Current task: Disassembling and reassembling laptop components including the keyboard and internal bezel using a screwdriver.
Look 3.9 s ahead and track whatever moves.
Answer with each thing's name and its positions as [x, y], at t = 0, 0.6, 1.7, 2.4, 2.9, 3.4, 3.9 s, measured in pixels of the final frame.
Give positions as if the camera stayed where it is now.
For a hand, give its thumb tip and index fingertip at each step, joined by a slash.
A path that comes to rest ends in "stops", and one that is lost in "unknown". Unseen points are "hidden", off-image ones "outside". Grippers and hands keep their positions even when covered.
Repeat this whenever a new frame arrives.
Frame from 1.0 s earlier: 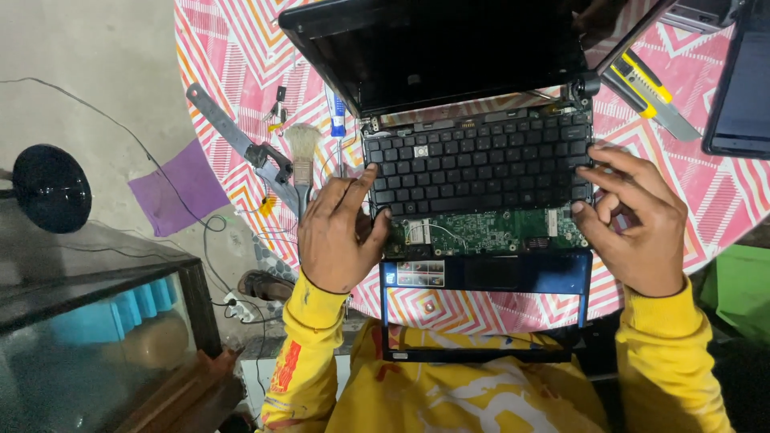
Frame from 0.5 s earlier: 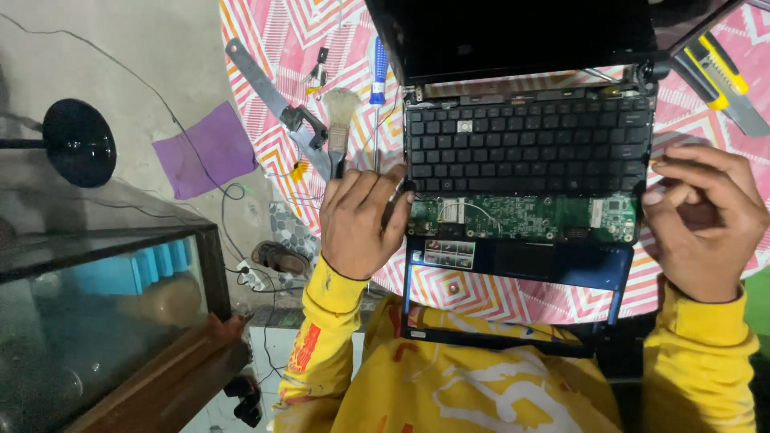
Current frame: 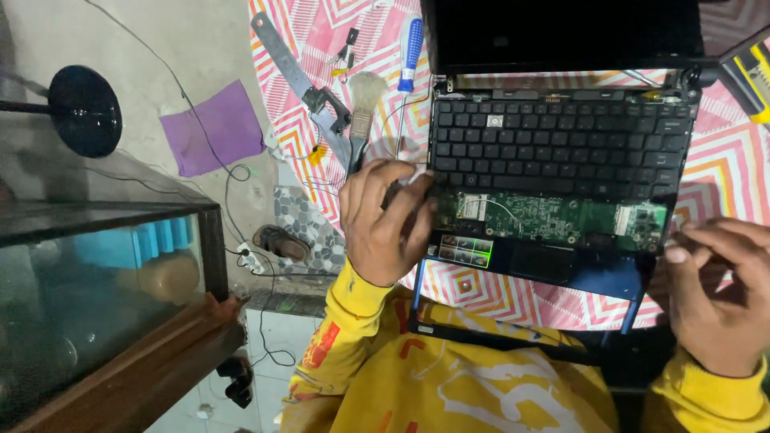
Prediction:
thin black laptop wire: [395, 113] [419, 133] [434, 115] [436, 128] [454, 185] [460, 172] [464, 170]
left hand: [427, 195]/[429, 177] [418, 161]/[427, 146] [392, 162]/[398, 138] [409, 175]/[406, 162] [397, 207]/[398, 201] [409, 212]/[402, 212] [411, 215]/[406, 212]
right hand: [683, 239]/[693, 231] [617, 345]/[639, 350] [526, 245]/[541, 234] [491, 212]/[498, 203] [442, 202]/[425, 195] [429, 200]/[406, 184] [444, 206]/[412, 190]

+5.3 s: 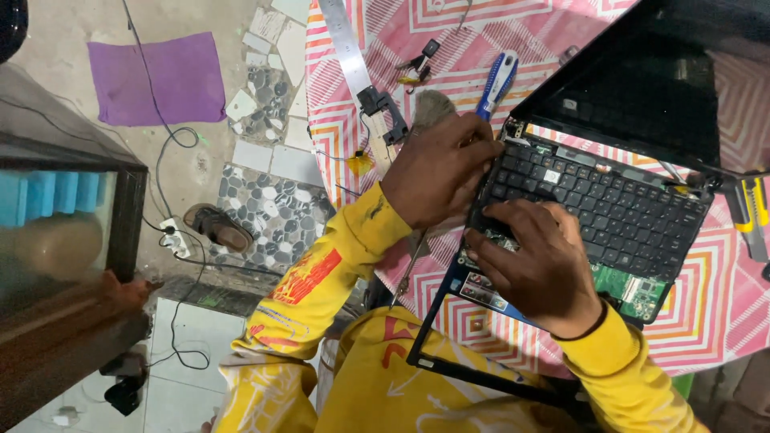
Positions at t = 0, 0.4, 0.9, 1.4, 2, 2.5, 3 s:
left hand: [483, 165]/[501, 148] [489, 153]/[507, 143] [493, 151]/[506, 137] [492, 152]/[504, 133] [492, 155]/[505, 137] [485, 160]/[504, 144] [484, 186]/[499, 152]
right hand: [476, 243]/[475, 240] [474, 246]/[475, 240] [469, 254]/[473, 238] [466, 256]/[472, 236] [469, 258]/[466, 239] stops

